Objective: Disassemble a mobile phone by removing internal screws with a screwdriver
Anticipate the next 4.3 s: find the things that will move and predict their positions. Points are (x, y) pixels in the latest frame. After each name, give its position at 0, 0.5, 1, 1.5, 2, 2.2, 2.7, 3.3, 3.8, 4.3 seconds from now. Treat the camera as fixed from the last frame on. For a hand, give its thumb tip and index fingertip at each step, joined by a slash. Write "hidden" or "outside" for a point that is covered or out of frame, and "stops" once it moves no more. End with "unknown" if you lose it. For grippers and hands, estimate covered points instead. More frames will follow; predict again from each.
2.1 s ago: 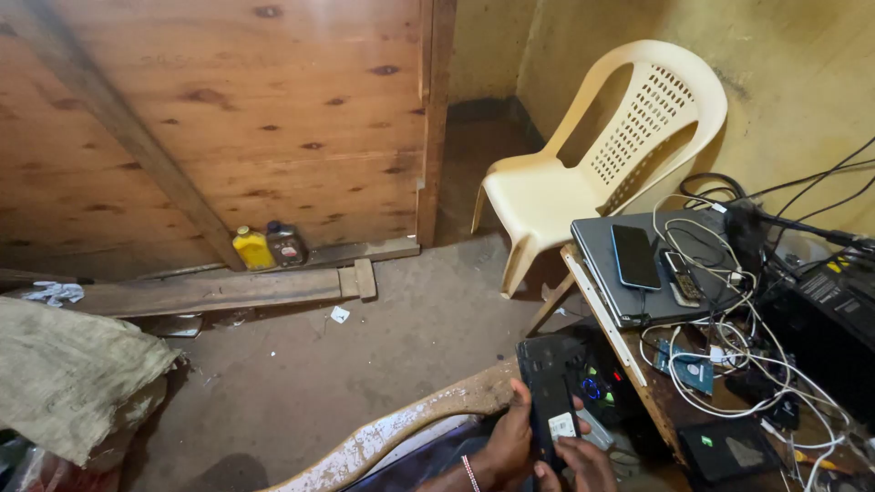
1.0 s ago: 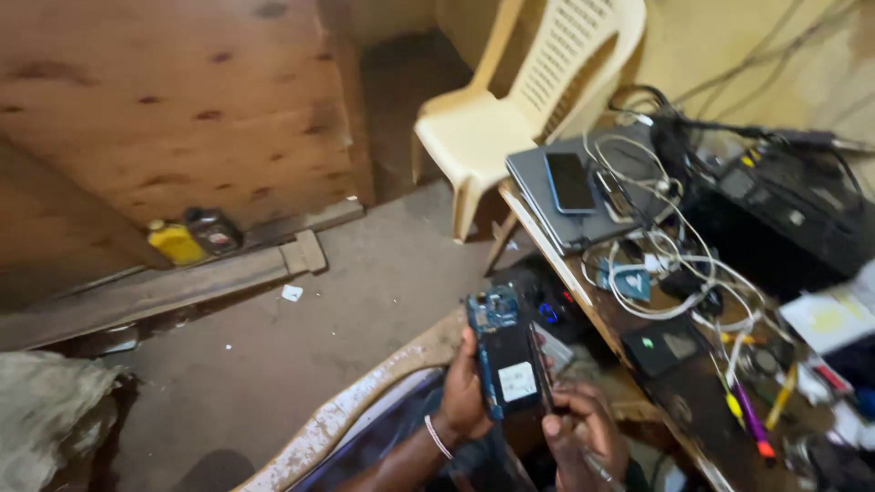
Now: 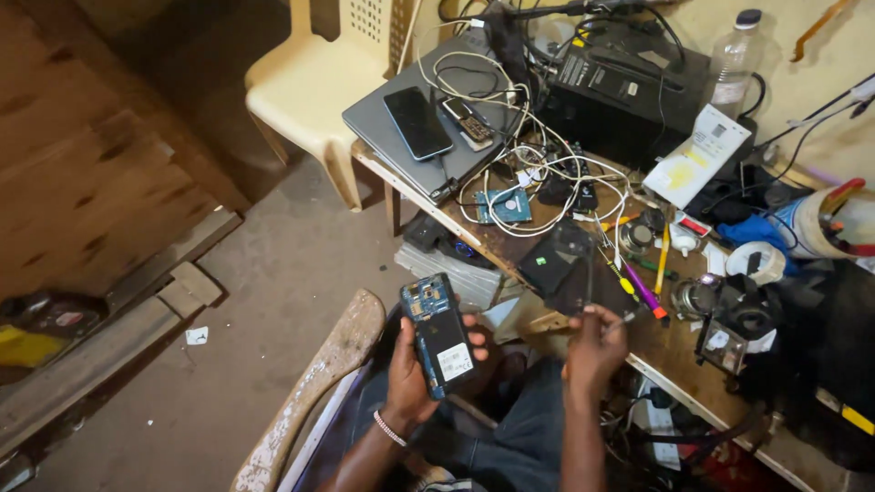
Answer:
opened phone with exposed circuit board and white label: (437, 335) (416, 317) (415, 319) (366, 318) (326, 325) (324, 325) (323, 323) (366, 291) (343, 132) (396, 115)
black plastic phone midframe: (602, 273) (552, 256) stops
thin silver screwdriver: (578, 324) (591, 290) (604, 284) (613, 300) stops
blue-edged smartphone with black screen: (417, 123) (417, 123) (417, 123) (417, 123) (408, 105) (416, 103) (425, 101) stops
left hand: (404, 320)/(459, 305) (384, 311)/(435, 295) (385, 312)/(436, 295) (340, 316)/(399, 299) (309, 327)/(371, 307) (312, 321)/(371, 303) (320, 312)/(371, 298) (347, 275)/(373, 281) (344, 146)/(349, 144) (397, 126)/(389, 133)
right hand: (592, 311)/(591, 311) (571, 298)/(576, 295) (610, 300)/(615, 287) (435, 184)/(450, 172) (405, 131)/(405, 124) (415, 126)/(415, 120) (421, 139)/(424, 127) (416, 314)/(409, 314) (481, 316)/(470, 313) (514, 322)/(505, 319)

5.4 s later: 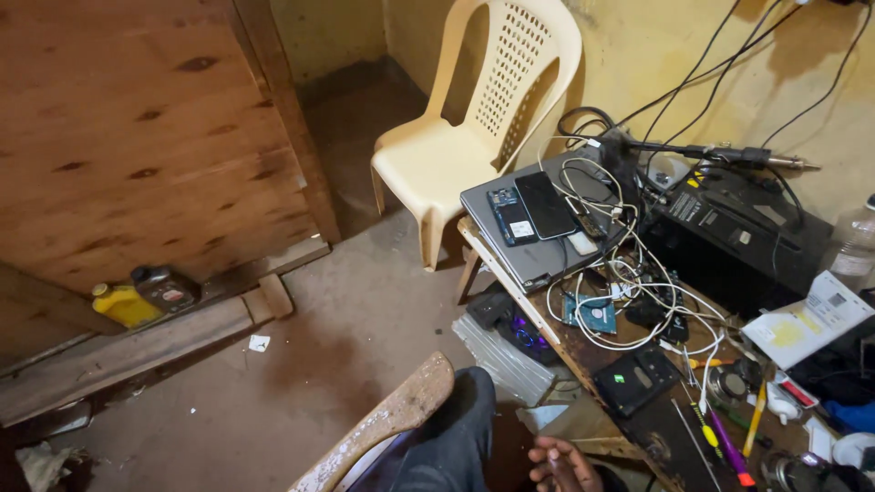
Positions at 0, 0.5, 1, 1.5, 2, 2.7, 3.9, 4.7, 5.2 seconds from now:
dark grey Infinix smartphone: hidden hidden hidden (516, 410) (555, 457) (558, 462) (524, 408) (479, 395) (459, 393)
right hand: (553, 453)/(542, 440) (555, 453)/(546, 441) (550, 442)/(540, 430) (537, 464)/(556, 408) outside/(578, 468) outside/(582, 470) outside/(552, 450) (586, 488)/(581, 474) (662, 476)/(667, 466)

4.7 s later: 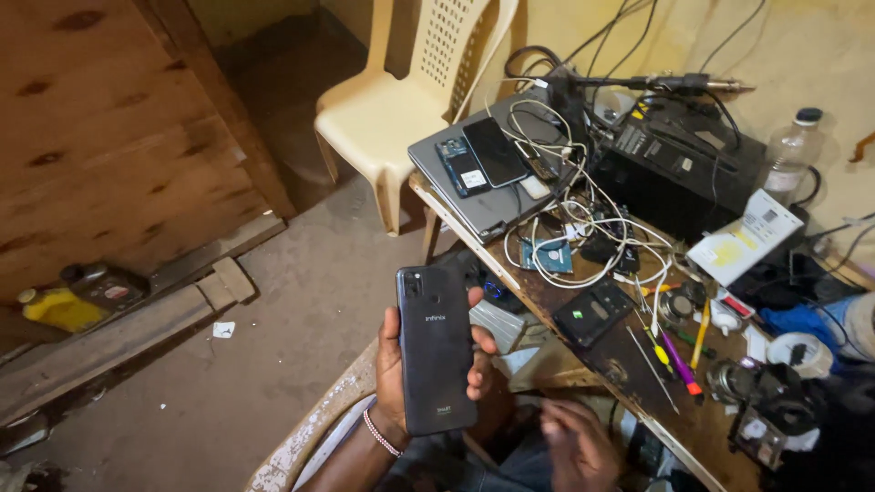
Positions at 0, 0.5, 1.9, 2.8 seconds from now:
dark grey Infinix smartphone: (436, 348) (413, 349) (382, 327) (381, 323)
left hand: (390, 313)/(480, 292) (353, 317)/(458, 283) (312, 298)/(423, 270) (313, 294)/(427, 268)
right hand: (552, 421)/(546, 409) (624, 399)/(629, 389) (634, 390)/(633, 385) (630, 387)/(630, 382)

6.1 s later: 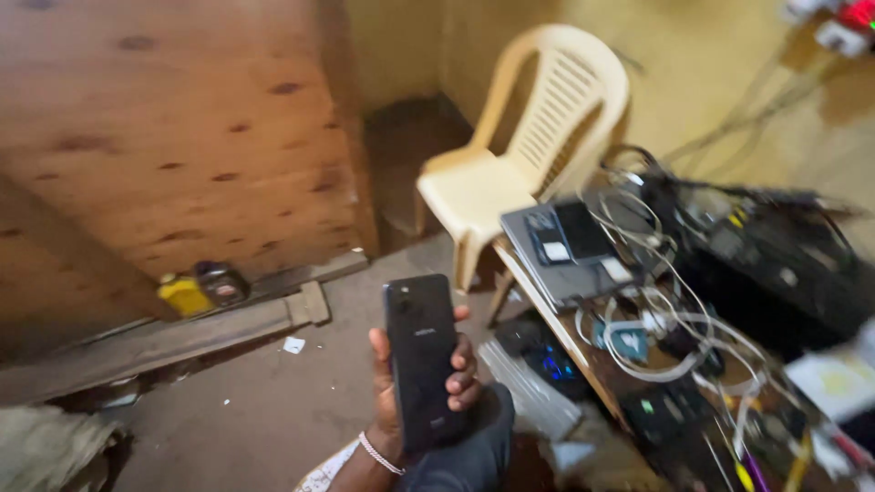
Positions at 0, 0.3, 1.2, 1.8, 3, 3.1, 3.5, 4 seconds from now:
black plastic phone midframe: (666, 409) (666, 409) (662, 412) (654, 424) (550, 241) stops
black phone back cover with green sticker: (664, 409) (664, 409) (661, 412) (652, 424) (549, 243) stops
dark grey Infinix smartphone: (424, 361) (455, 360) (529, 399) (529, 391) (517, 281) (517, 280) (517, 282) (520, 290)
left hand: (373, 336)/(466, 313) (412, 340)/(496, 322) (513, 367)/(561, 373) (515, 359)/(559, 368) (508, 259)/(534, 261) (508, 259)/(533, 261) (509, 261)/(532, 264) (516, 277)/(528, 273)

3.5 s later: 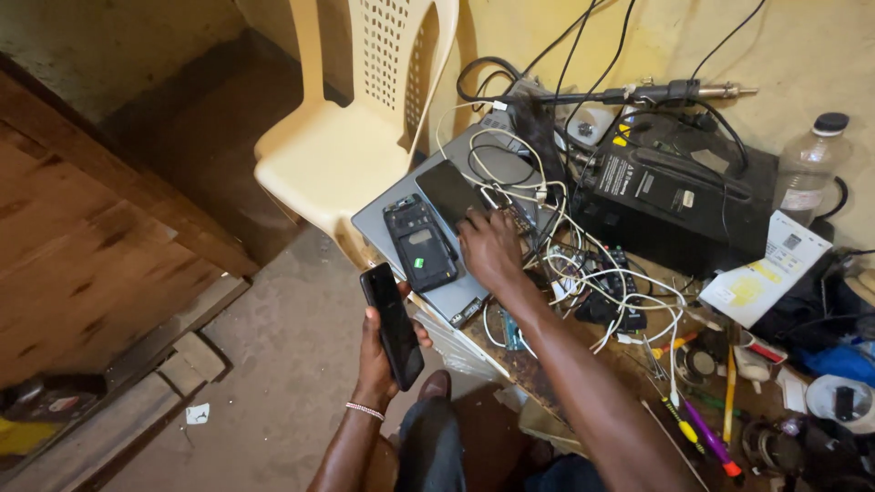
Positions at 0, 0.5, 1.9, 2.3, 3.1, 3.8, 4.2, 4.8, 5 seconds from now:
dark grey Infinix smartphone: (392, 327) (395, 352) outside outside outside outside outside outside outside
left hand: (370, 310)/(405, 288) (381, 347)/(400, 315) outside outside outside outside outside outside outside
right hand: (462, 239)/(460, 227) (477, 311)/(463, 292) outside outside outside outside outside outside outside

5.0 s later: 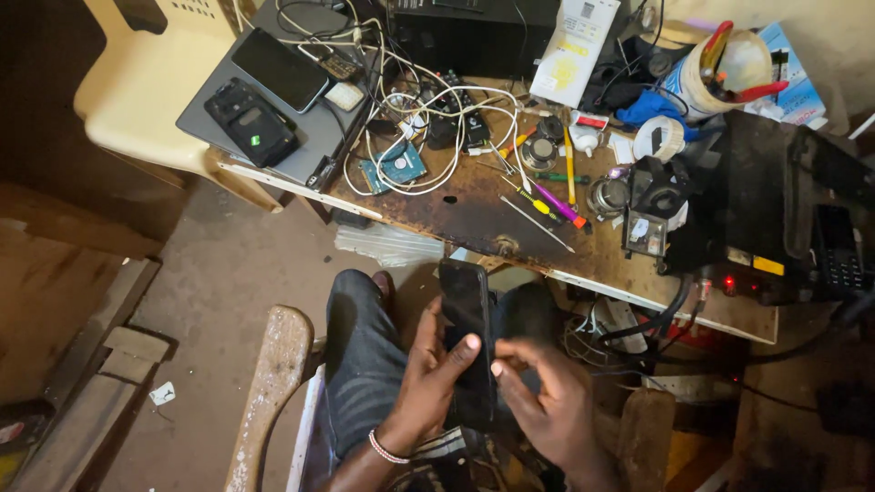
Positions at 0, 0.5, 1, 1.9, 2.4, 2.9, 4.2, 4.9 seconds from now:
dark grey Infinix smartphone: (468, 342) (471, 329) (486, 332) (506, 299) (493, 294) (457, 279) (482, 299) (468, 269)
left hand: (474, 338)/(458, 291) (481, 330)/(462, 279) (482, 325)/(466, 265) (489, 278)/(502, 239) (481, 275)/(491, 254) (447, 259)/(506, 263) (473, 274)/(514, 262) (460, 289)/(424, 203)
right hand: (501, 367)/(502, 346) (509, 357)/(507, 339) (515, 332)/(526, 271) (552, 265)/(526, 245) (550, 271)/(525, 247) (511, 288)/(519, 259) (541, 296)/(538, 268) (498, 346)/(506, 310)

